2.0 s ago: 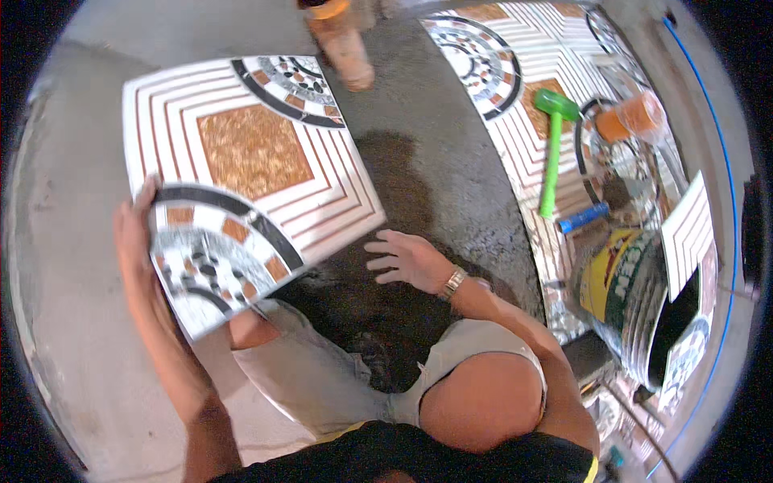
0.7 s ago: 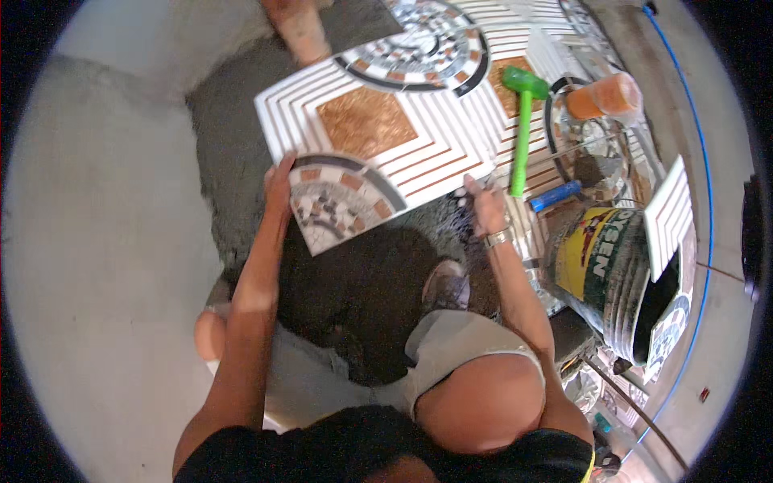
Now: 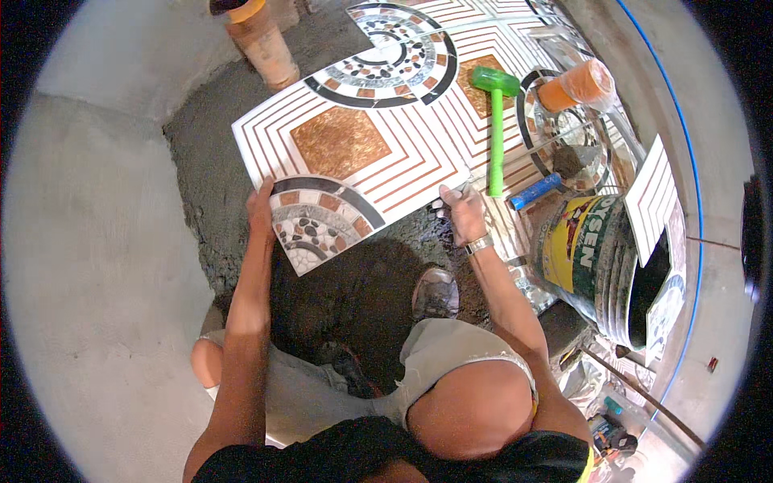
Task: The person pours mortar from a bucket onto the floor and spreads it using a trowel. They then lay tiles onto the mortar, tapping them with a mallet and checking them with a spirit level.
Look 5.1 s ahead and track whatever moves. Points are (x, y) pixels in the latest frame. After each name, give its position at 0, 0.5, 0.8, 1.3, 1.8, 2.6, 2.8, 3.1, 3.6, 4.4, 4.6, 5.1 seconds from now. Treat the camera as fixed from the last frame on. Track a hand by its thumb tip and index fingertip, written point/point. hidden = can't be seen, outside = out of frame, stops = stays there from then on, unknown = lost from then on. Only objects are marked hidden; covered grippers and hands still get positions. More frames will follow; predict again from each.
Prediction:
green rubber mallet: (496, 115) (496, 115) (496, 115) (496, 115) (496, 115) (496, 115) (496, 115) (496, 115) (495, 115) (338, 104) (302, 124) (335, 112)
left hand: (269, 180)/(277, 182) (268, 180)/(278, 182) (269, 180)/(281, 184) (274, 182)/(268, 189) (274, 187)/(256, 193) (271, 192)/(258, 189) (274, 131)/(263, 126) (294, 113)/(281, 98) (298, 113)/(278, 93) (313, 213)/(286, 169) (314, 217)/(292, 168) (320, 213)/(315, 157)
right hand: (441, 188)/(449, 192) (441, 192)/(445, 196) (442, 190)/(444, 194) (433, 192)/(436, 200) (464, 180)/(470, 180) (466, 172)/(475, 173) (495, 145)/(509, 145) (486, 145)/(503, 145) (484, 143)/(506, 143) (359, 132)/(374, 133) (330, 150)/(347, 144) (355, 141)/(370, 144)

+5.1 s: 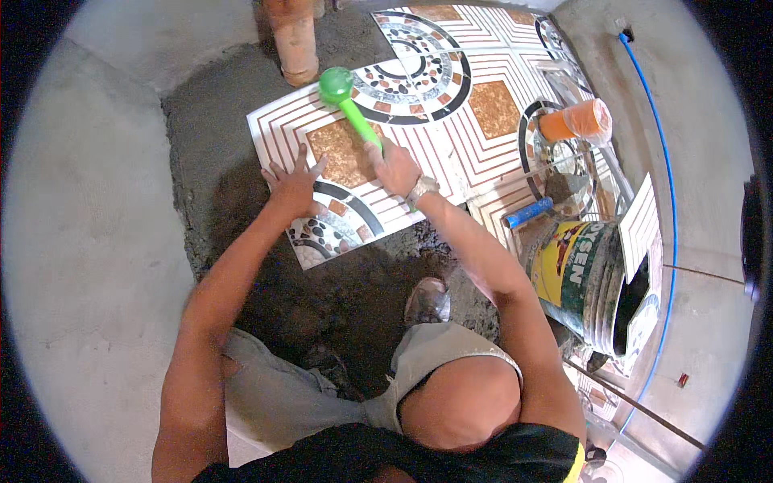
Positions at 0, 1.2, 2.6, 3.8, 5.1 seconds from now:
green rubber mallet: (355, 116) (404, 158) (494, 110) stops
long silver spirit level: (606, 151) (606, 151) (606, 151) (604, 152) (632, 93)
left hand: (323, 214)/(324, 157) (341, 213)/(351, 160) (286, 158)/(264, 134) (343, 232)/(335, 180) (349, 233)/(335, 184)
right hand: (370, 147)/(381, 152) (413, 193)/(416, 195) (445, 180)/(452, 168) (602, 156)/(590, 160) (610, 79)/(611, 95)

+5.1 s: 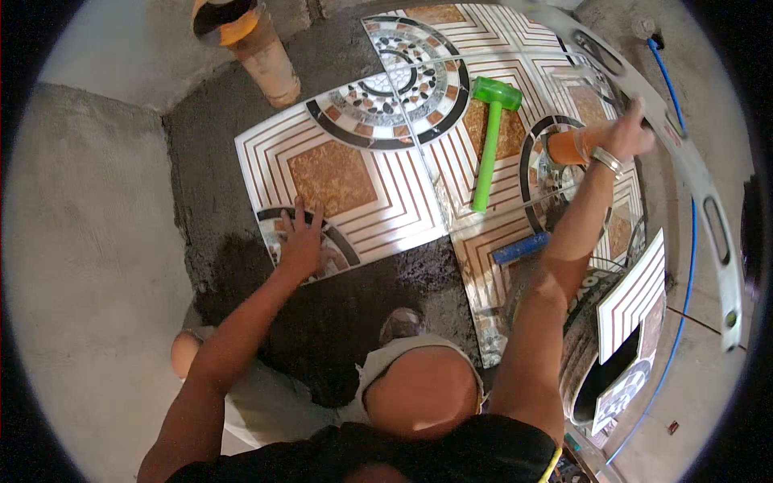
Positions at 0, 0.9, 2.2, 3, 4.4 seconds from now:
long silver spirit level: (658, 118) (413, 222) (363, 211) (358, 202) (358, 202)
left hand: (332, 256)/(319, 207) (300, 233)/(301, 212) (271, 240)/(275, 218) (270, 245)/(275, 226) (293, 392)/(311, 374)
right hand: (632, 97)/(633, 116) (420, 247)/(462, 227) (382, 231)/(389, 210) (427, 212)/(428, 207) (472, 257)/(475, 248)

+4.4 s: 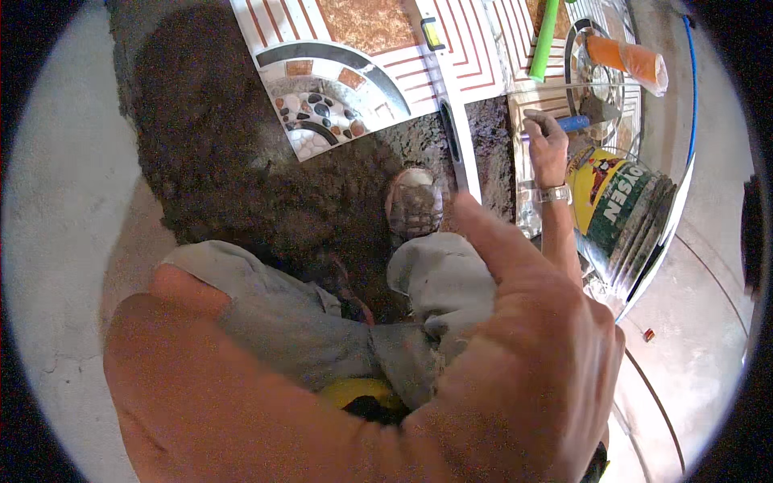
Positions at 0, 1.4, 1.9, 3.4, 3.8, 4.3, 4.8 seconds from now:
long silver spirit level: (432, 35) (600, 22) (588, 25) (593, 15) stops
right hand: (531, 123)/(529, 116) (562, 78)/(568, 84) (560, 49)/(565, 59) (494, 58)/(512, 61) (491, 58)/(510, 61) (486, 49)/(502, 56) (497, 62)/(506, 66)

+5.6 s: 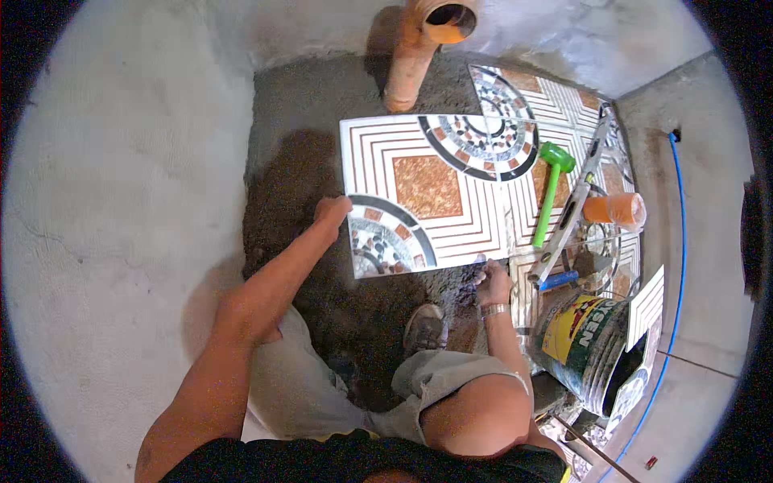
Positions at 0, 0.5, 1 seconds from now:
patterned ceramic floor tile: (428, 186) (440, 180) (281, 132)
left hand: (347, 202)/(346, 210) (378, 174)/(376, 180) (165, 64)/(184, 83)
right hand: (491, 261)/(486, 261) (480, 272)/(479, 279) (514, 272)/(519, 260)

